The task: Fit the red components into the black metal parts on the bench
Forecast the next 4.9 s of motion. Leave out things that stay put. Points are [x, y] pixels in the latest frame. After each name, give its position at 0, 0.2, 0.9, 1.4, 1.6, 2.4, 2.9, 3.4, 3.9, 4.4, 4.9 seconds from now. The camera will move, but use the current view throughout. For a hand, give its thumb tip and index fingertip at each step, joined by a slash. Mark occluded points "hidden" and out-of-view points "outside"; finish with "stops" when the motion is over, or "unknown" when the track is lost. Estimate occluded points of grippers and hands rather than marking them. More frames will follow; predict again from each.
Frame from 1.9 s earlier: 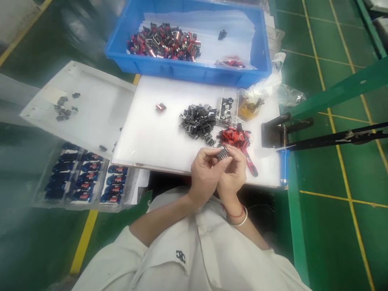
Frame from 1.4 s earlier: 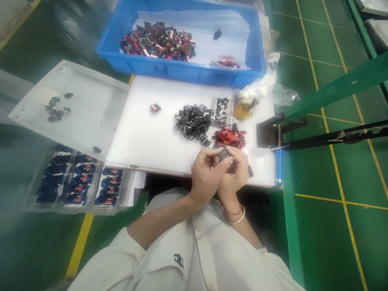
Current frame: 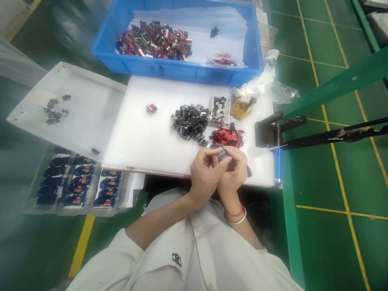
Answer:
black ribbed metal part: [222, 154] [222, 155] [219, 157] [216, 158] [215, 160] [217, 159] [221, 159] [227, 156] [231, 158] [229, 156] [223, 159]
left hand: [231, 160]/[219, 153] [230, 161]/[219, 153] [226, 162]/[216, 155] [222, 163]/[214, 155] [220, 165]/[216, 158] [227, 166]/[213, 157] [231, 166]/[217, 157] [237, 159]/[225, 154] [242, 162]/[227, 156] [238, 160]/[226, 154] [218, 150]/[217, 151]
right hand: [216, 155]/[225, 150] [216, 156]/[226, 150] [213, 160]/[219, 150] [222, 161]/[218, 152] [219, 158]/[218, 155] [223, 158]/[221, 156] [225, 160]/[223, 155] [223, 160]/[231, 152] [229, 159]/[233, 155] [227, 158]/[231, 151] [219, 162]/[220, 153]

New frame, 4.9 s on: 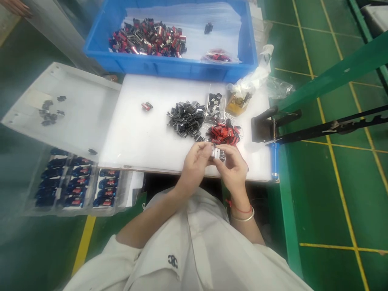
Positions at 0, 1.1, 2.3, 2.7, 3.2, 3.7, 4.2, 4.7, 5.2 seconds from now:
black ribbed metal part: [219, 154] [190, 153] [186, 154] [188, 155] [199, 157] stops
small red component: hidden [212, 157] [210, 160] [209, 158] [204, 153] [203, 154] stops
left hand: [213, 145]/[213, 147] [191, 154]/[191, 146] [186, 154]/[190, 145] [186, 155]/[192, 150] [197, 153]/[200, 154] [200, 153]/[202, 156] [196, 152]/[199, 155] [194, 149]/[206, 158] [196, 159]/[201, 152]
right hand: [214, 158]/[216, 149] [225, 155]/[223, 151] [214, 161]/[205, 161] [210, 160]/[208, 158] [204, 155]/[204, 152] [205, 157]/[203, 154] [205, 158]/[199, 155] stops

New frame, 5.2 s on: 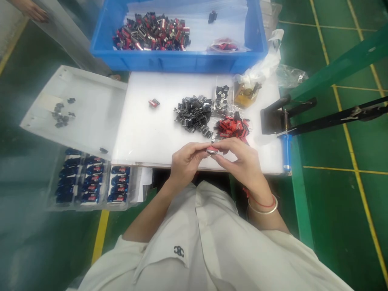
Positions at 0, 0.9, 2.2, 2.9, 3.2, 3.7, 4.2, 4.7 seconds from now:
black ribbed metal part: [212, 151] [215, 154] [198, 151] [188, 136] [188, 134] stops
small red component: [212, 149] [216, 152] [198, 148] hidden hidden hidden hidden hidden
thin metal applicator rod: hidden hidden hidden [249, 86] [264, 82] [199, 126] [194, 125] [198, 122]
left hand: [207, 153]/[211, 145] [212, 158]/[218, 148] [200, 154]/[199, 150] [190, 135]/[187, 137] [188, 134]/[187, 136] stops
right hand: [215, 153]/[211, 149] [218, 156]/[216, 153] [200, 149]/[200, 147] [254, 88]/[256, 83] [276, 79]/[274, 76] [211, 123]/[208, 121] [203, 126]/[200, 126] [206, 120]/[205, 120]

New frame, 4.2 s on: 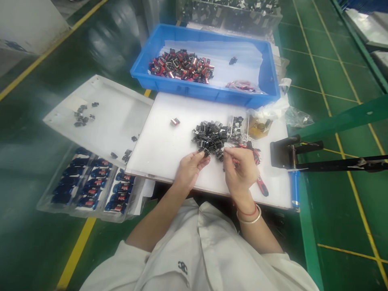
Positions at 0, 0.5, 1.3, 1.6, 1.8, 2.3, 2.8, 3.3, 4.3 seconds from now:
black ribbed metal part: [206, 153] [207, 154] [208, 155] [212, 159] [212, 164] [219, 171] [223, 173] [221, 172] [217, 170]
small red component: hidden hidden hidden [212, 158] [212, 163] [220, 170] [223, 171] [222, 170] [217, 168]
thin metal applicator rod: [217, 150] [220, 148] [259, 119] hidden hidden hidden hidden hidden hidden
left hand: [204, 152]/[203, 154] [206, 153]/[204, 155] [211, 155]/[205, 156] [219, 164]/[212, 160] [216, 169]/[214, 163] [216, 173]/[218, 168] [220, 173]/[223, 171] [218, 171]/[220, 171] [215, 171]/[216, 168]
right hand: [226, 153]/[223, 152] [229, 148]/[226, 147] [262, 128]/[259, 125] [215, 160]/[212, 156] [216, 164]/[213, 160] [223, 173]/[221, 169] [224, 175]/[224, 169] [222, 173]/[222, 170] [219, 171]/[217, 168]

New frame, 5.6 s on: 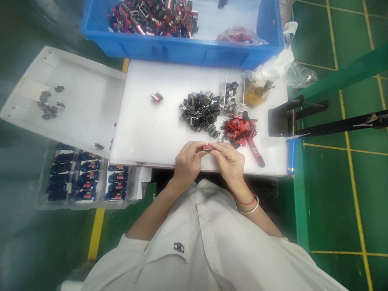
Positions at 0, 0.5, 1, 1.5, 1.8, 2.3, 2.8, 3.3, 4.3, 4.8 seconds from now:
black ribbed metal part: [208, 149] [206, 151] [209, 152] [209, 154] [208, 153] [212, 155] [208, 155] [146, 88] [142, 94] [142, 94]
small red component: [208, 147] [206, 149] [209, 151] [209, 153] [208, 151] [211, 156] [207, 156] [146, 86] [143, 95] [143, 95]
black ribbed metal part: hidden hidden hidden hidden hidden hidden hidden hidden [179, 110] [203, 147]
left hand: [206, 150]/[206, 147] [205, 151]/[205, 150] [207, 154]/[207, 149] [206, 154]/[207, 153] [204, 153]/[207, 150] [208, 165]/[207, 150] [205, 160]/[203, 150] [150, 94]/[142, 84] [174, 111]/[179, 110] [201, 150]/[200, 148]
right hand: [211, 149]/[206, 147] [209, 151]/[204, 150] [212, 154]/[209, 151] [212, 156]/[209, 155] [211, 155]/[210, 152] [215, 157]/[215, 155] [213, 159]/[217, 149] [212, 160]/[209, 151] [212, 157]/[205, 153] [218, 155]/[213, 148]

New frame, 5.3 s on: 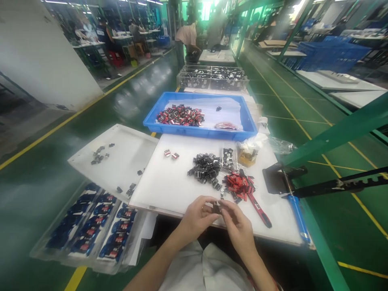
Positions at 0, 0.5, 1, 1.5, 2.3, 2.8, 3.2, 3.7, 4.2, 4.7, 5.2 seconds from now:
black ribbed metal part: [216, 208] [211, 196] stops
white glue bottle with thin nozzle: [270, 200] [301, 222] [277, 206] [266, 208] [250, 217] [250, 218] [250, 218] [249, 217] [250, 218] [263, 219] [251, 218]
left hand: [217, 217]/[217, 203] [214, 202]/[209, 191] [216, 205]/[212, 191] [218, 206]/[214, 193] [214, 204]/[215, 196] [214, 204]/[216, 196] [214, 203]/[215, 195] [215, 204]/[215, 195] [214, 204]/[215, 196] [218, 206]/[214, 192] [218, 204]/[214, 194]
right hand: [223, 211]/[220, 204] [292, 216]/[302, 213] [268, 200]/[273, 198] [263, 207]/[264, 200] [242, 211]/[241, 208] [240, 211]/[240, 208] [241, 211]/[240, 207] [239, 210]/[238, 206] [240, 210]/[240, 207] [256, 208]/[253, 208] [241, 211]/[240, 207]

